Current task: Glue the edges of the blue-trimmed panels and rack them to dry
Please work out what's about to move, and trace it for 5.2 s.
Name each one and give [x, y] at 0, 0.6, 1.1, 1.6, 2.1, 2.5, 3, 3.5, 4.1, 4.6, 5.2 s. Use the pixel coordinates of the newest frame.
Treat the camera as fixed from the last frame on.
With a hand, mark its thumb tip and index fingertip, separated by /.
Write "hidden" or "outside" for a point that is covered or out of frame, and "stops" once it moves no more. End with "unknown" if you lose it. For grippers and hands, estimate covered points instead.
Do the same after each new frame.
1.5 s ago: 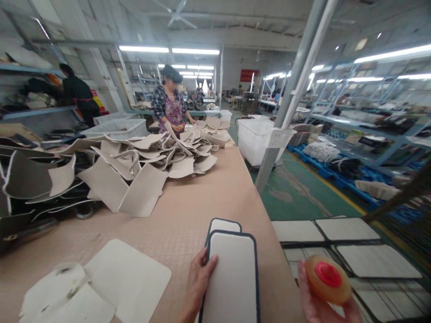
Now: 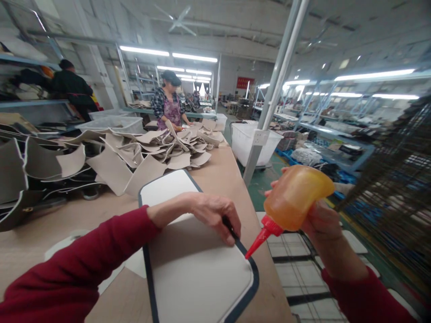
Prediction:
white panel with blue trim: [189, 256] [187, 254] [185, 253] [183, 253] [174, 251] [168, 247] [167, 246] [163, 245] [159, 244] [155, 242] [165, 246]
amber glue bottle with red nozzle: [294, 199] [283, 197] [284, 197] [291, 201] [291, 202] [294, 202] [293, 206] [289, 210] [288, 214] [289, 220] [297, 223]
left hand: [232, 247]/[235, 253] [231, 250]/[236, 255] [229, 244]/[236, 249] [226, 240]/[232, 242] [221, 233]/[225, 235] [215, 224]/[215, 226] [208, 212]/[209, 217] [206, 206]/[207, 212] [204, 203]/[206, 208] [199, 199]/[201, 203] [194, 189]/[195, 190]
right hand: [311, 201]/[288, 171] [299, 194]/[278, 171] [299, 195]/[281, 177] [302, 199]/[290, 181] [302, 201]/[294, 184] [303, 202]/[300, 187] [297, 208]/[301, 193] [291, 212]/[293, 199] [292, 217]/[293, 199] [294, 223]/[295, 203] [295, 221]/[308, 215]

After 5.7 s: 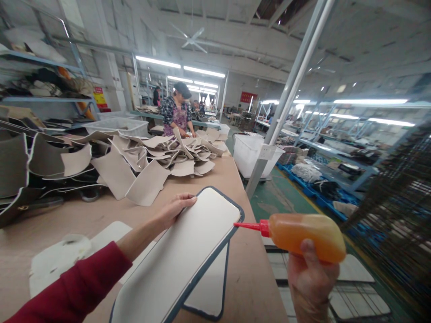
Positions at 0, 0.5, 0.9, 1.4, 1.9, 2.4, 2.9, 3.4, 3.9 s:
white panel with blue trim: [179, 257] [175, 259] [166, 262] [168, 257] [178, 253] [200, 255] [219, 256] [222, 247] [217, 239]
amber glue bottle with red nozzle: [304, 236] [284, 228] [272, 227] [263, 226] [267, 234] [301, 257] [334, 283] [337, 292] [327, 290]
left hand: [202, 200]/[198, 202] [195, 201]/[192, 203] [190, 199]/[186, 203] [193, 197]/[189, 201] [202, 197]/[199, 198] [221, 196]/[217, 198] [232, 196]/[233, 196] [228, 194]/[231, 194] [221, 194]/[223, 193]
right hand: [302, 234]/[314, 231] [283, 227]/[291, 221] [271, 226]/[278, 222] [263, 226]/[272, 217] [266, 234]/[279, 223] [302, 258]/[310, 246] [336, 286]/[343, 271] [340, 298]/[349, 275] [329, 294]/[338, 270]

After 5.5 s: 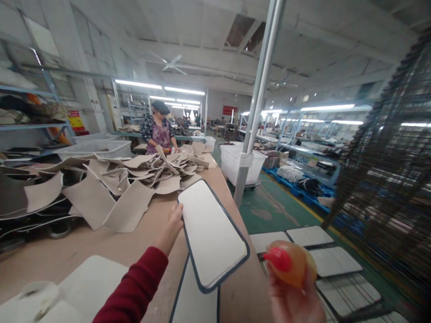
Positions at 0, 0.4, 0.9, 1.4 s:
white panel with blue trim: [211, 231] [206, 252] [198, 269] [185, 287]
amber glue bottle with red nozzle: [292, 265] [323, 269] [348, 225] [339, 228]
left hand: [186, 199]/[187, 201] [198, 200]/[195, 203] [209, 211]/[205, 212] [211, 224]/[208, 225]
right hand: [304, 267]/[292, 256] [338, 270]/[318, 258] [355, 227]/[359, 215] [347, 235]/[346, 217]

